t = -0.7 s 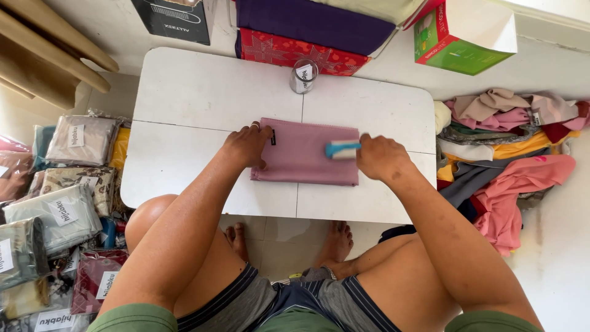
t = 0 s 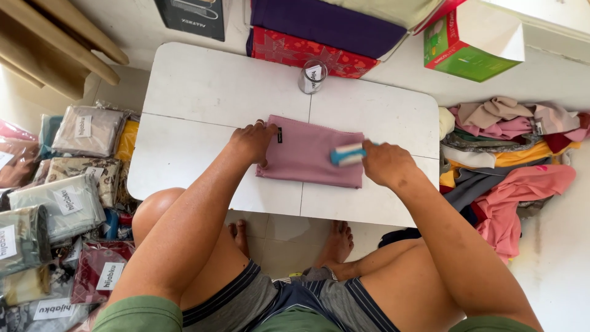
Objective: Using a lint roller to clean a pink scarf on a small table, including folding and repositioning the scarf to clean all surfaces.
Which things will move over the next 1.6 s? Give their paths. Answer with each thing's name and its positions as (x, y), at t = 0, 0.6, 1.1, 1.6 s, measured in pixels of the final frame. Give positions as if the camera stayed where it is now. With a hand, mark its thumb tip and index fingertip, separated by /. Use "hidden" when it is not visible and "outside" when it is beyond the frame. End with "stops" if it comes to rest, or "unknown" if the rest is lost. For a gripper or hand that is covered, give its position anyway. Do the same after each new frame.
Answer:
blue lint roller with white roll: (349, 155) (340, 172) (299, 165) (283, 160)
left hand: (262, 167)/(273, 133) (258, 153)/(272, 132) (255, 144)/(267, 133) (261, 149)/(269, 136)
right hand: (371, 158)/(370, 149) (364, 176)/(353, 164) (318, 167)/(309, 156) (306, 169)/(294, 152)

